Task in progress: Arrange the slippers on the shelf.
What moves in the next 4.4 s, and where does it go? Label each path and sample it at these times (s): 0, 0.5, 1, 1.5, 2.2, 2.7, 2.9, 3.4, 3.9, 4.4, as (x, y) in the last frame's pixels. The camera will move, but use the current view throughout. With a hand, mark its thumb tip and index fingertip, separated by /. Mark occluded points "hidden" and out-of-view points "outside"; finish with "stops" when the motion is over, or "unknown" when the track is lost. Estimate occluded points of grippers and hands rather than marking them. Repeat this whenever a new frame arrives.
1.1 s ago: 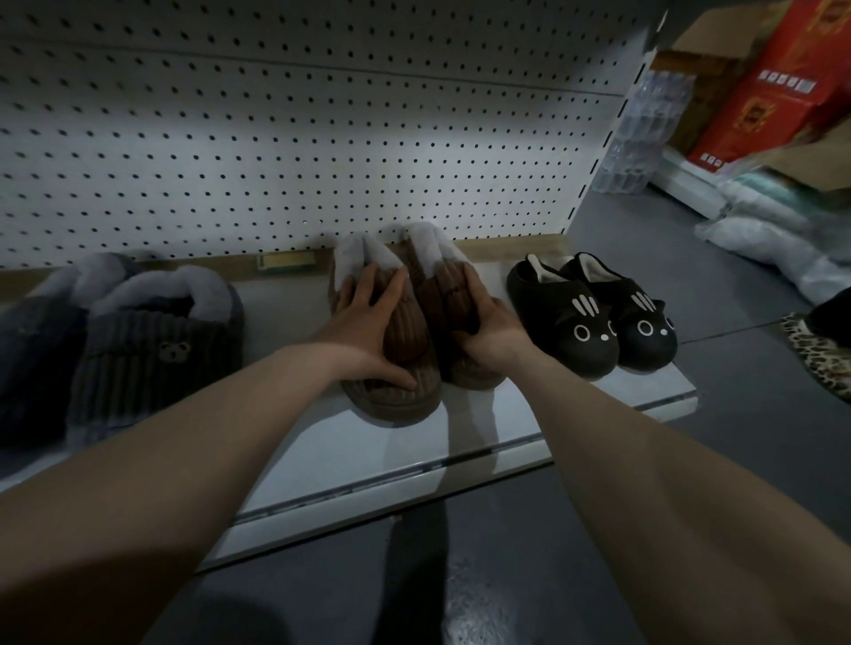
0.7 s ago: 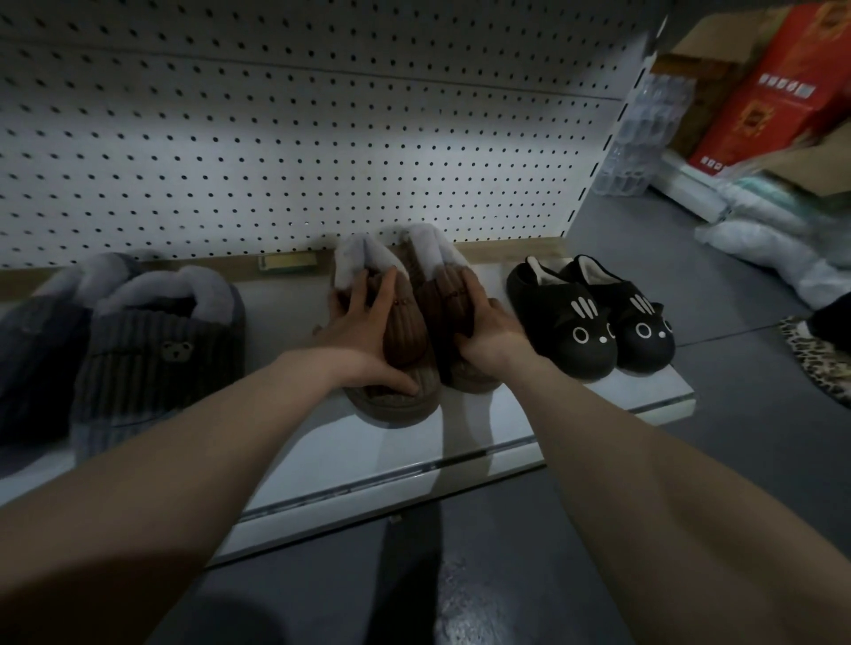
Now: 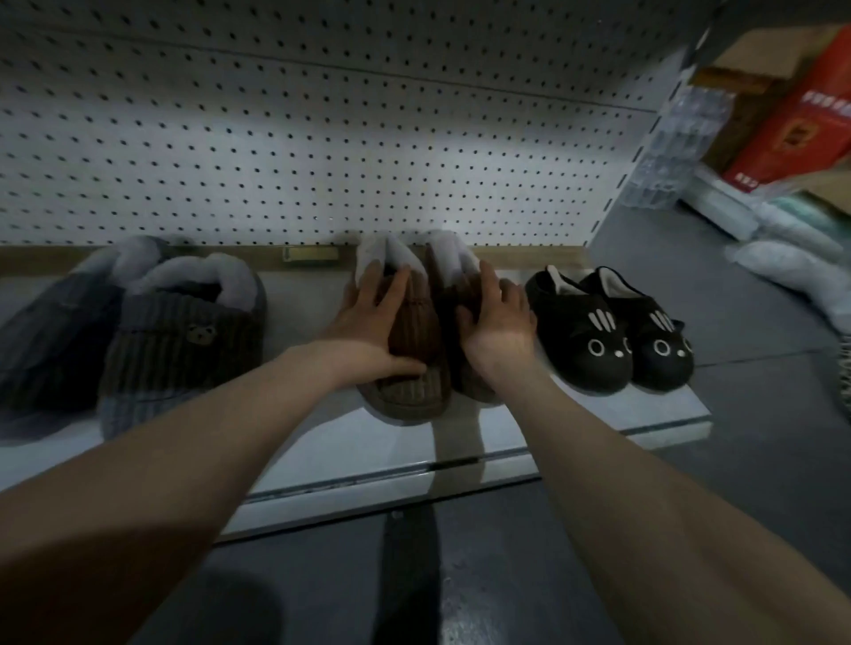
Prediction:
gray ribbed slipper: (69, 339) (69, 339) (85, 330) (85, 343) (75, 369) (86, 369) (97, 360) (100, 357) (71, 355) (71, 355)
gray ribbed slipper: (183, 343) (183, 343) (135, 371) (130, 370) (139, 373) (176, 361) (193, 347) (210, 340) (219, 338) (219, 338)
left hand: (426, 366)/(406, 262) (214, 336)/(193, 265) (81, 348)/(42, 280) (82, 374)/(51, 302) (89, 449)/(46, 332) (134, 433)/(62, 332) (148, 416)/(77, 320) (163, 406)/(89, 314) outside outside
right hand: (460, 308)/(486, 263) (289, 279)/(302, 234) (149, 317)/(186, 267) (89, 368)/(159, 291) (78, 380)/(161, 299) (129, 417)/(180, 344) (150, 400)/(192, 329) (160, 398)/(203, 326) (5, 353)/(9, 288) outside

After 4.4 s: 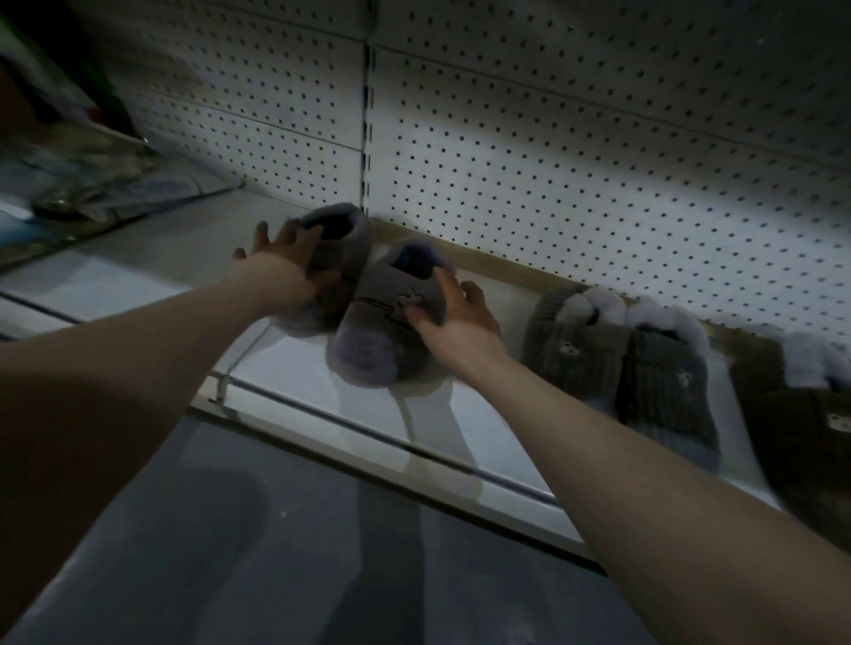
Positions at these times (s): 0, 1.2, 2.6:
gray plush slipper: (326, 266) (330, 288) (355, 298)
gray plush slipper: (391, 311) (399, 308) (428, 320)
left hand: (335, 277)/(320, 229) (349, 331)/(338, 269) (358, 367)/(362, 262)
right hand: (409, 304)/(437, 263) (367, 335)/(416, 282) (391, 347)/(454, 292)

